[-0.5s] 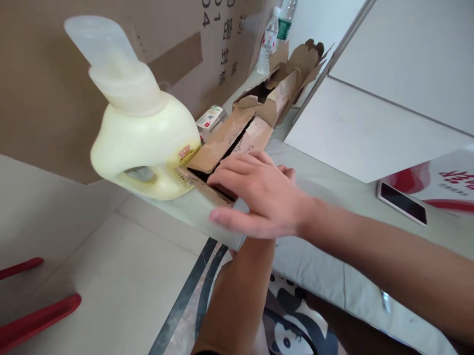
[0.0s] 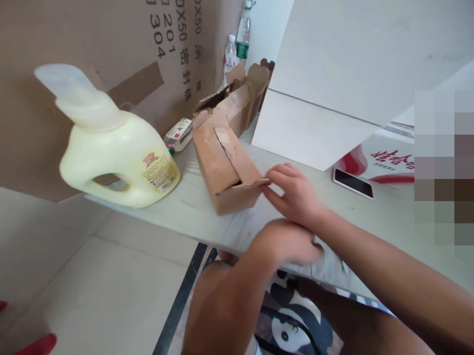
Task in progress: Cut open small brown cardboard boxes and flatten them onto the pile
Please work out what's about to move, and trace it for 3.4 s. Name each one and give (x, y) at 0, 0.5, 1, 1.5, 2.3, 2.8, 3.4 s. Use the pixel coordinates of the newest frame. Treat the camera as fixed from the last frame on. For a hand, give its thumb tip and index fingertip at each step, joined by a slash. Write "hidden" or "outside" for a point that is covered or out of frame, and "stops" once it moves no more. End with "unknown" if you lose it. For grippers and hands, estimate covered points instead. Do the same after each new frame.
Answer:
small brown cardboard box with printed end: (226, 168) (362, 230) (352, 228) (370, 225) (345, 198) (373, 207) (314, 182)
small white utility knife: (344, 265) (344, 265) (344, 265) hidden hidden hidden (336, 227)
right hand: (264, 186)/(264, 191) (400, 269)/(388, 271) (387, 258)/(396, 232) (383, 241)/(395, 216) (393, 240)/(374, 210) (387, 244)/(378, 209) (344, 243)/(333, 226)

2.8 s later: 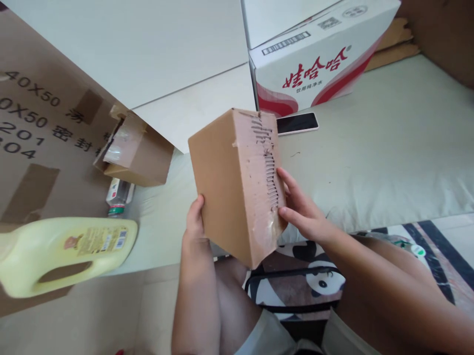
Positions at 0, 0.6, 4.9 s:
small brown cardboard box with printed end: (237, 185) (221, 172) (198, 154)
small white utility knife: hidden (284, 189) (254, 214)
right hand: (279, 208)/(272, 169) (294, 201)/(282, 189) (229, 193)/(243, 180)

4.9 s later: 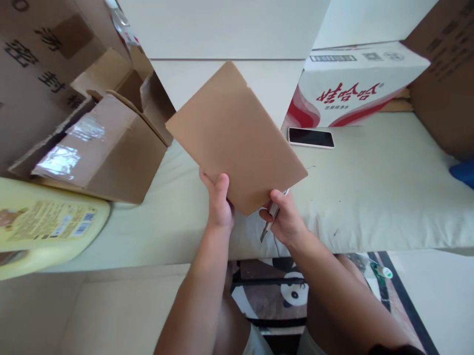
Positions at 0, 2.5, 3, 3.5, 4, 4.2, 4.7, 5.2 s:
small brown cardboard box with printed end: (236, 138) (245, 173) (246, 174) (245, 165) stops
small white utility knife: (270, 219) (287, 218) (283, 225) (285, 213) (294, 210) stops
right hand: (267, 190)/(271, 180) (273, 227)/(268, 187) (266, 233)/(260, 189) (268, 219)/(266, 180) (277, 208)/(276, 173) (276, 209)/(274, 177) (279, 207)/(272, 184) (285, 202)/(273, 185)

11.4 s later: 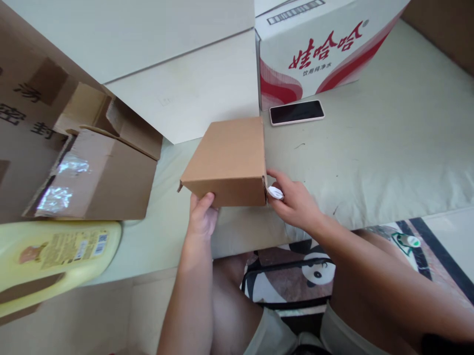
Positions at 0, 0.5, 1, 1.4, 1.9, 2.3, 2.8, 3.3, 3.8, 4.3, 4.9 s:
small white utility knife: (276, 192) (275, 193) (274, 195) (274, 195) (275, 196) (271, 208) stops
right hand: (270, 195)/(261, 174) (269, 196)/(261, 174) (269, 197)/(261, 175) (271, 198)/(261, 175) (271, 199)/(261, 175) (272, 208)/(262, 178) stops

